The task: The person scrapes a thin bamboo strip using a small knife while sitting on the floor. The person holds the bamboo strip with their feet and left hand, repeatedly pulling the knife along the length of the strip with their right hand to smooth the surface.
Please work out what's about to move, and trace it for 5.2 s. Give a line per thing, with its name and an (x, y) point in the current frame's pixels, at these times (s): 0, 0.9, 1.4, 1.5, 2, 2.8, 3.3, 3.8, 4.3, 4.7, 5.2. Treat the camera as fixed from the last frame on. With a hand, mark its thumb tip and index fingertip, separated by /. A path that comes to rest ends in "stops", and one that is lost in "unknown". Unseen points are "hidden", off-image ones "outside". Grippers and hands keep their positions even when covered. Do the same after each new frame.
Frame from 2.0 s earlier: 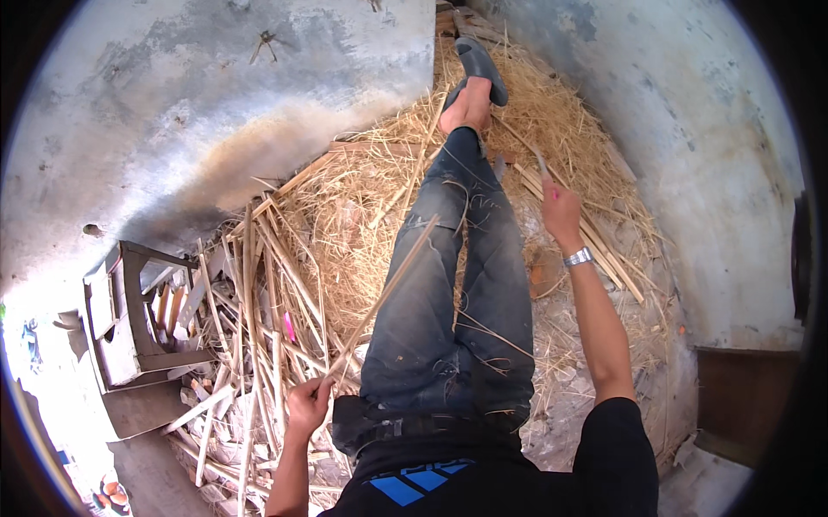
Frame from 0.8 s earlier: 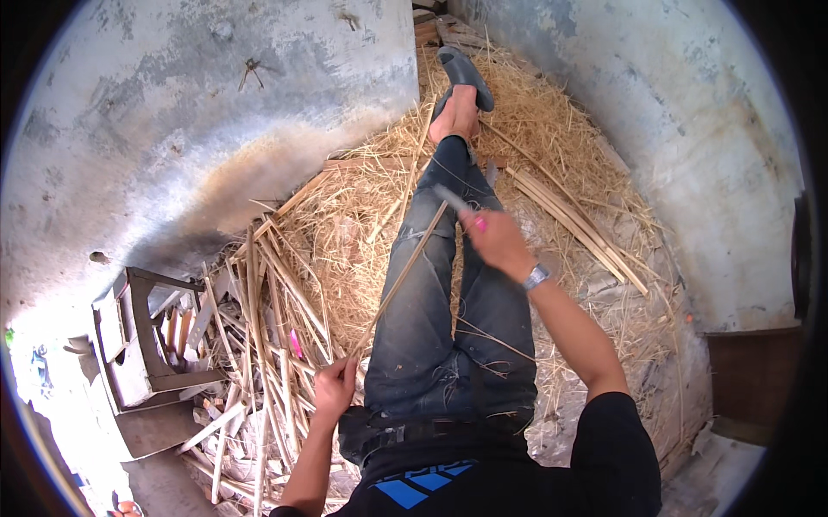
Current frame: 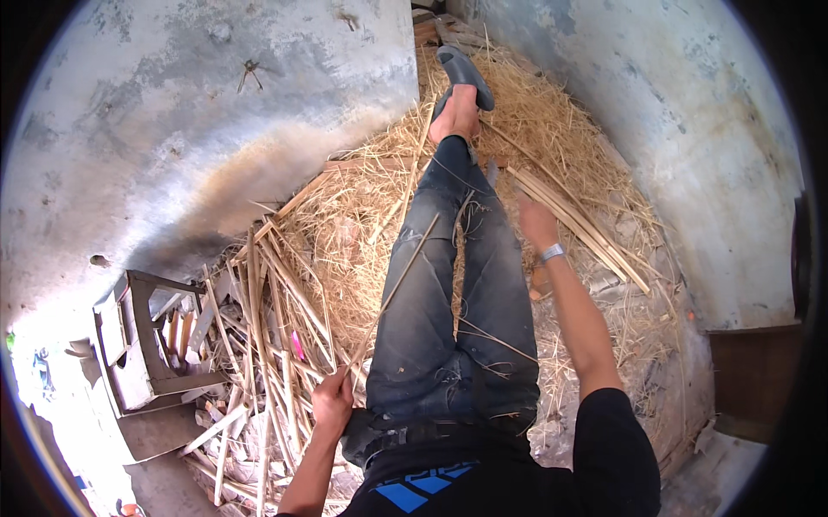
thin bamboo strip: (391, 296) (392, 279) (394, 287) (393, 279) (396, 288) (402, 307) (390, 282) (387, 294) (391, 283) (377, 303) (389, 291)
small knife with pink handle: (520, 196) (416, 271) (443, 235) (440, 229) (458, 213) (502, 183) (411, 279) (462, 212) (421, 265) (492, 189) (441, 207)
left hand: (348, 375)/(348, 366) (357, 357)/(352, 370) (354, 367)/(351, 378) (357, 363)/(353, 375) (360, 373)/(357, 384) (354, 386)/(350, 397) (353, 363)/(353, 362) (351, 380)/(351, 384) (357, 368)/(364, 378) (343, 386)/(351, 396) (355, 373)/(357, 379)
right hand: (505, 202)/(517, 217) (417, 271)/(444, 277) (436, 244)/(459, 252) (433, 240)/(458, 247) (456, 216)/(474, 232) (492, 187)/(502, 210) (411, 281)/(435, 286) (463, 216)/(476, 240) (419, 271)/(445, 275) (484, 190)/(498, 214) (419, 219)/(449, 232)

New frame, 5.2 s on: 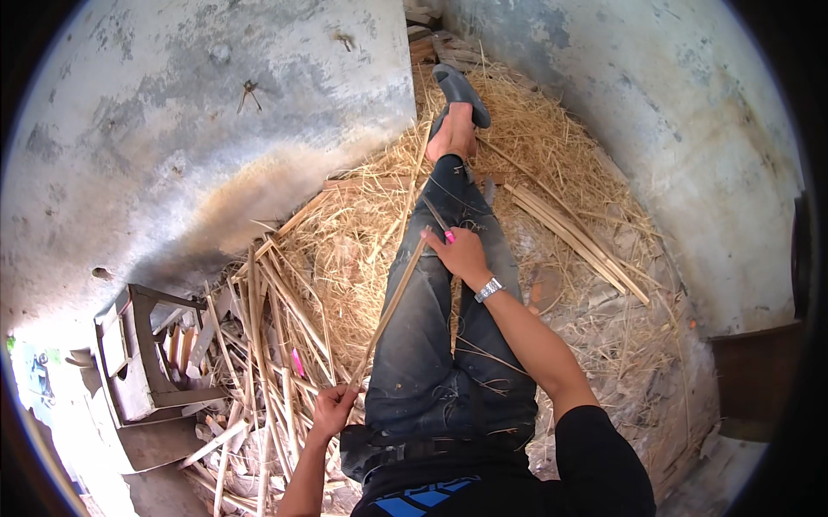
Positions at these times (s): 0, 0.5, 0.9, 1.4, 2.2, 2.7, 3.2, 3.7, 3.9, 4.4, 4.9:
thin bamboo strip: (391, 308) (399, 288) (396, 297) (380, 323) (397, 315) (391, 318) (398, 302) (403, 290) (405, 289) (413, 273) (411, 267)
small knife with pink handle: (442, 225) (431, 256) (428, 269) (482, 223) (445, 258) (481, 226) (434, 246) (440, 237) (444, 226) (420, 278) (424, 272)
left hand: (357, 388)/(359, 395) (367, 367)/(368, 376) (357, 373)/(370, 388) (341, 400)/(353, 417) (351, 391)/(361, 409) (349, 393)/(357, 411) (362, 374)/(363, 383) (363, 362)/(365, 374) (365, 358)/(366, 371) (376, 337)/(373, 359) (375, 334)/(373, 357)
right hand: (421, 238)/(451, 250) (410, 275)/(443, 274) (424, 276)/(448, 283) (480, 230)/(496, 247) (443, 263)/(466, 275) (478, 228)/(494, 254) (414, 261)/(447, 270) (447, 240)/(453, 253) (450, 230)/(458, 244) (428, 284)/(440, 297) (433, 279)/(440, 293)

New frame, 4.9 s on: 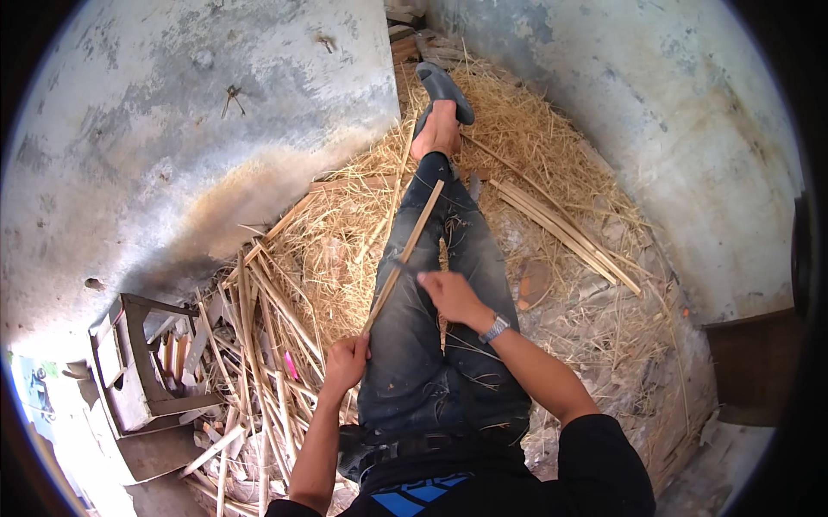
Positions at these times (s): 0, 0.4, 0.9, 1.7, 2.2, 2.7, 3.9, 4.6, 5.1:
thin bamboo strip: (400, 265) (398, 266) (408, 254) (381, 299) (382, 301) (399, 278) (411, 269) (409, 270) (405, 279)
small knife with pink handle: (413, 269) (413, 253) (420, 269) (442, 213) (428, 235) (416, 257) (432, 242) (450, 220) (416, 281)
left hand: (367, 333)/(365, 356) (369, 333)/(368, 355) (379, 313)/(377, 335) (336, 377)/(334, 363) (342, 373)/(340, 359) (362, 349)/(359, 335) (374, 334)/(367, 324) (375, 337)/(368, 329) (367, 349)/(361, 337)
right hand: (422, 276)/(430, 290) (421, 258)/(431, 272) (424, 275)/(431, 293) (444, 214)/(451, 231) (431, 237)/(441, 251) (420, 261)/(434, 278) (422, 259)/(443, 273) (438, 229)/(456, 245) (423, 283)/(440, 283)

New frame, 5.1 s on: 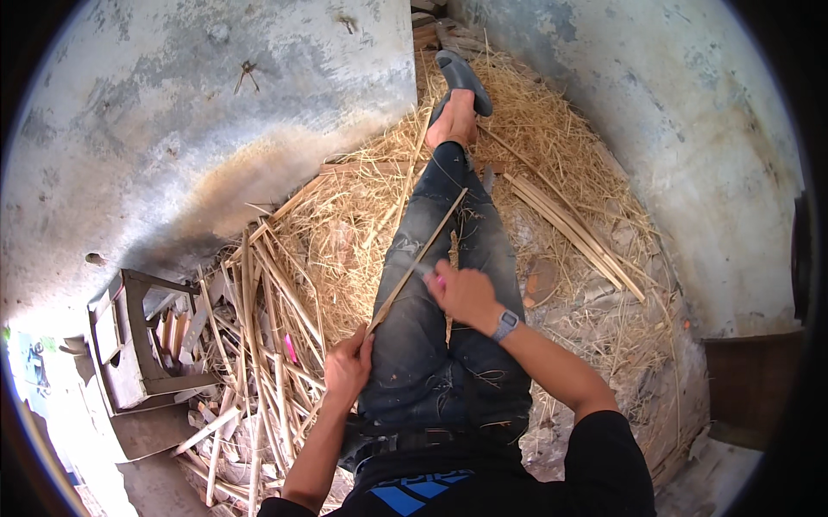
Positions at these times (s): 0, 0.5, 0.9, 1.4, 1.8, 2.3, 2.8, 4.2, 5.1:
thin bamboo strip: (411, 269) (405, 278) (401, 274) (396, 281) (396, 281) (398, 269) (400, 272) (408, 292) (401, 298)
small knife with pink handle: (423, 271) (456, 221) (466, 207) (443, 220) (422, 267) (429, 253) (444, 231) (478, 201) (449, 220)
left hand: (369, 338)/(363, 326) (355, 352)/(352, 338) (351, 353)/(350, 341) (349, 358)/(350, 353) (355, 357)/(355, 356) (359, 346)/(358, 349) (363, 349)/(364, 359) (353, 371)/(354, 371) (352, 370)/(350, 373)
right hand: (431, 274)/(447, 274) (451, 232)/(464, 237) (468, 214)/(478, 223) (427, 231)/(454, 232) (420, 270)/(444, 276) (424, 258)/(452, 262) (440, 235)/(466, 236) (461, 206)/(483, 227) (455, 223)/(459, 238)

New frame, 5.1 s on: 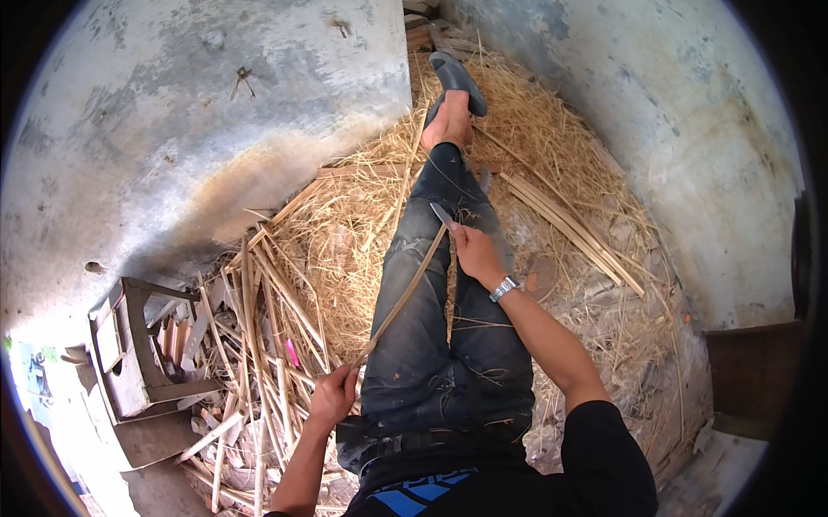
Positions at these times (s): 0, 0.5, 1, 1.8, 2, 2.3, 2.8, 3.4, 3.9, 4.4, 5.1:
thin bamboo strip: (402, 300) (411, 282) (416, 272) (399, 280) (399, 281) (405, 273) (415, 255) (412, 260) (416, 256) (423, 241) (417, 251)
small knife with pink handle: (448, 221) (437, 247) (431, 259) (435, 257) (444, 228) (425, 247) (420, 263) (430, 225) (428, 250) (434, 262) (429, 244)
left hand: (355, 372)/(353, 376) (366, 354)/(362, 361) (372, 342)/(367, 354) (349, 373)/(351, 367) (342, 383)/(343, 381) (353, 373)/(354, 374) (364, 356)/(365, 359) (363, 362)/(365, 361) (369, 351)/(371, 354) (369, 340)/(369, 339) (364, 346)/(366, 338)
right hand: (454, 224)/(458, 239) (440, 248)/(452, 270) (434, 261)/(446, 282) (438, 255)/(450, 279) (449, 228)/(457, 251) (432, 246)/(441, 265) (426, 257)/(440, 281) (439, 220)/(442, 238) (430, 251)/(444, 274) (435, 257)/(445, 286) (416, 259)/(422, 259)

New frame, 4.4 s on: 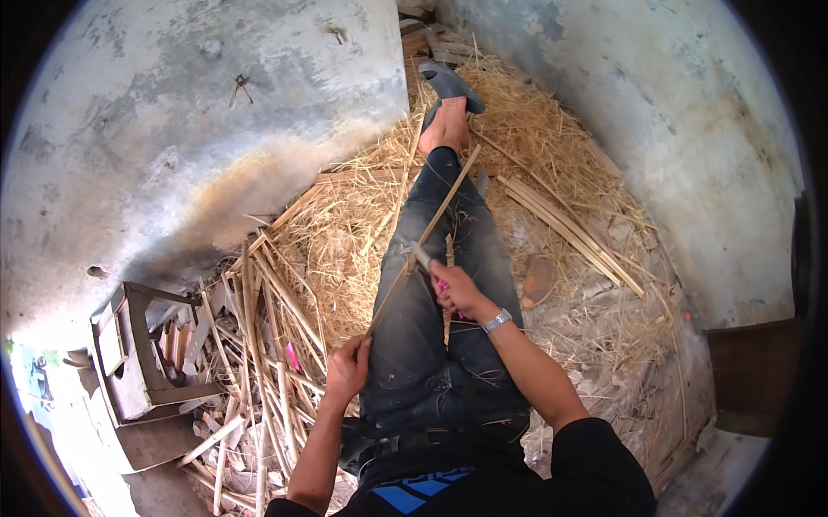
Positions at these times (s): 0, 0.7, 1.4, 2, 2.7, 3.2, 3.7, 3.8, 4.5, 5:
small knife with pink handle: (430, 265) (425, 246) (437, 240) (430, 270) (421, 259) (418, 253) (423, 232) (460, 225) (437, 227) (432, 236)
left hand: (367, 342)/(367, 341) (362, 349)/(364, 341) (365, 344)/(372, 351) (370, 348)/(373, 353) (371, 349)/(369, 335) (375, 345)/(374, 332) (375, 335)/(375, 327) (372, 335)/(374, 329) (369, 339)/(364, 346) (368, 341)/(370, 362)
right hand: (431, 260)/(441, 288) (412, 261)/(418, 262) (424, 259)/(423, 265) (433, 262)/(431, 278) (422, 263)/(433, 276) (420, 259)/(434, 270) (432, 238)/(435, 255) (452, 225)/(446, 251) (424, 243)/(435, 250) (421, 252)/(431, 259)

